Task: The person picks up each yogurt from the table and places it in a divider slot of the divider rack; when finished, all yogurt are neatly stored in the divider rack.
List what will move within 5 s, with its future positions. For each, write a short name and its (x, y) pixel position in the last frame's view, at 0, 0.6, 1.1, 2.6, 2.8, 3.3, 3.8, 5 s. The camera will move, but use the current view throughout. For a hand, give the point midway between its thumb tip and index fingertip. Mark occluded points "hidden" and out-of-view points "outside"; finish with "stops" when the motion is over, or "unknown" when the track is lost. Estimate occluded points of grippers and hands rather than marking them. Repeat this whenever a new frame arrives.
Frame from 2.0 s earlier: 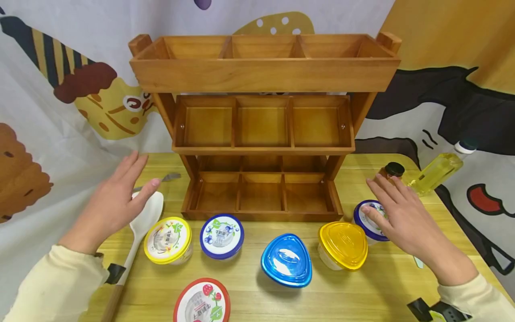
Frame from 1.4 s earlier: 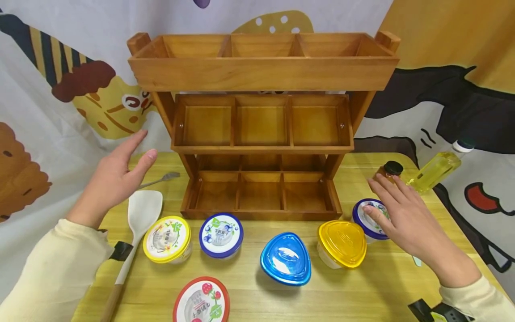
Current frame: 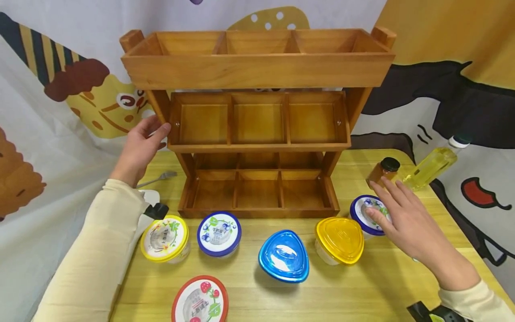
round yogurt cup with blue-rimmed white lid: (368, 216) (368, 216) (368, 216) (371, 217) (371, 217) (371, 217) (379, 203) (336, 183)
right hand: (372, 197) (375, 200) (384, 201) (382, 214) (382, 214) (383, 215) (392, 201) (347, 178)

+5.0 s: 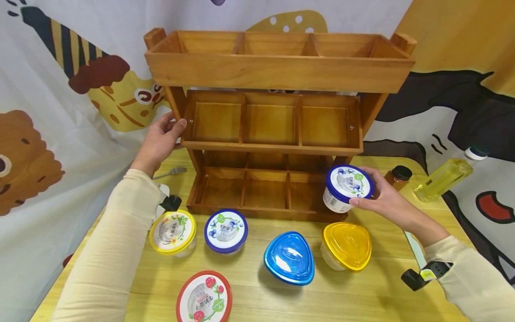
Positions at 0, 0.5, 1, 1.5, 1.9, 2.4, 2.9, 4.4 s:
round yogurt cup with blue-rimmed white lid: (347, 188) (332, 188) (321, 186) (313, 187) (311, 187) stops
right hand: (358, 183) (343, 182) (332, 181) (321, 184) (320, 184) (325, 181) (336, 179) (367, 223)

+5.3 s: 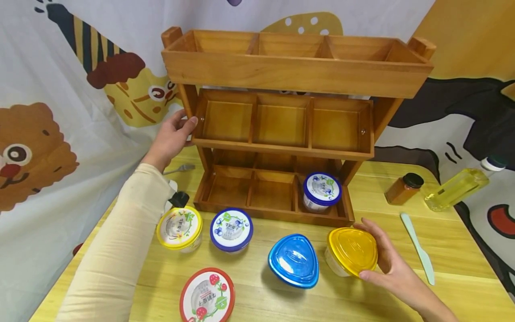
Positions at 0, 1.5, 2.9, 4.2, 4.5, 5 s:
yogurt cup with yellow triangular lid: (352, 252) (355, 245) (320, 204) (281, 184) (280, 182) (275, 181)
right hand: (363, 245) (367, 243) (330, 200) (286, 177) (285, 176) (279, 175)

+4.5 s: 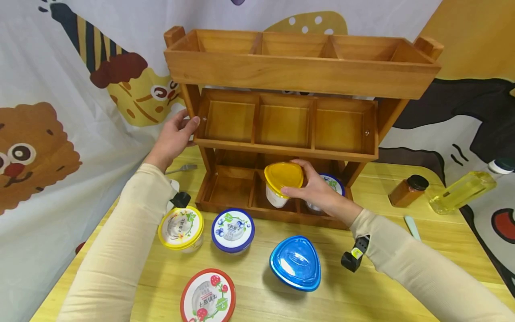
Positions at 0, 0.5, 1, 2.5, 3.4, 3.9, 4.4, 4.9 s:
right hand: (287, 176) (282, 176) (279, 177) (296, 175) (312, 197) (321, 211) (324, 231) (317, 249)

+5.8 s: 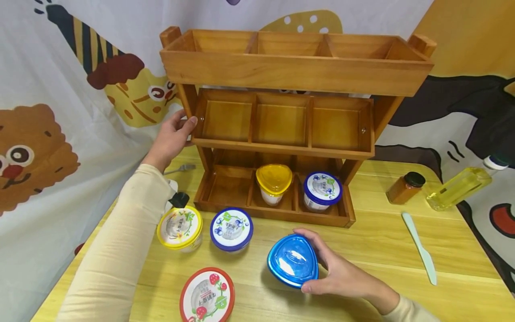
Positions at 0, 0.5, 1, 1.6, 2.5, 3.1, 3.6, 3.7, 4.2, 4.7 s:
yogurt cup with blue triangular lid: (293, 261) (292, 261) (292, 262) (292, 264) (294, 236) (274, 195) (250, 184) (246, 183) (232, 183) (229, 181)
right hand: (301, 257) (300, 257) (300, 258) (300, 259) (304, 231) (283, 192) (256, 178) (252, 178) (238, 180) (233, 177)

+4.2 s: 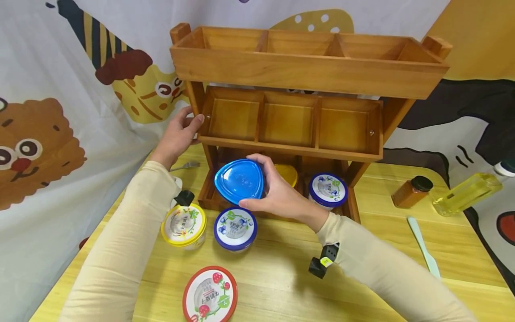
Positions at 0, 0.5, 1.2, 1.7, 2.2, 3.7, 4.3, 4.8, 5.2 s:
yogurt cup with blue triangular lid: (239, 182) (235, 180) (230, 175) stops
right hand: (244, 179) (239, 176) (233, 169) (233, 170) (235, 170) (234, 167) (247, 177) (246, 200) (251, 211)

